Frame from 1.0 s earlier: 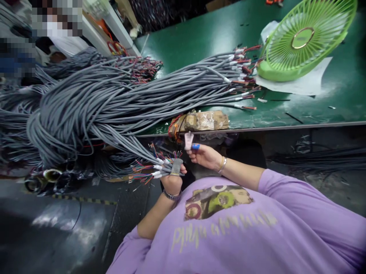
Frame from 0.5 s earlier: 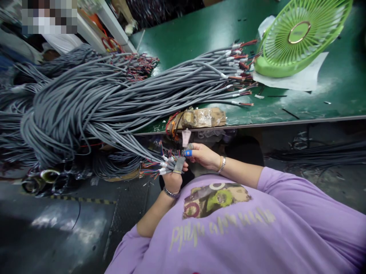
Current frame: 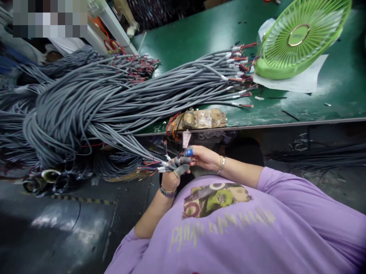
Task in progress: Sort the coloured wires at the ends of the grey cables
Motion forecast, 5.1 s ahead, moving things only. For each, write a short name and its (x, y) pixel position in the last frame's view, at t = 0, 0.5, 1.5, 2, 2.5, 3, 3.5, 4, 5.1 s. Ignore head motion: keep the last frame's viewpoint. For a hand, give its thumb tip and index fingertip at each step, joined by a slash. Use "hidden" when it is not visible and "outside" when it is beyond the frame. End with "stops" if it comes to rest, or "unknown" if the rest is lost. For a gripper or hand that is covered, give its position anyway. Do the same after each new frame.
bunch of grey cables with coloured wire ends: (150, 156) (147, 153) (148, 155) (145, 160) (142, 167) (149, 166) (151, 163) (147, 159) (149, 158)
left hand: (188, 165)/(188, 160) (182, 160)/(182, 155) (185, 164)/(185, 159) (186, 164)/(189, 162) (169, 173)/(176, 167) (190, 167)/(190, 166) (191, 163)/(191, 167) (185, 161)/(186, 165) (188, 161)/(189, 167)
right hand: (186, 152)/(189, 153) (188, 133)/(187, 143) (199, 128)/(191, 140) (196, 158)/(195, 154) (194, 164)/(196, 162) (188, 168)/(192, 165) (185, 159)/(191, 159) (186, 161)/(190, 160) (184, 158)/(188, 158)

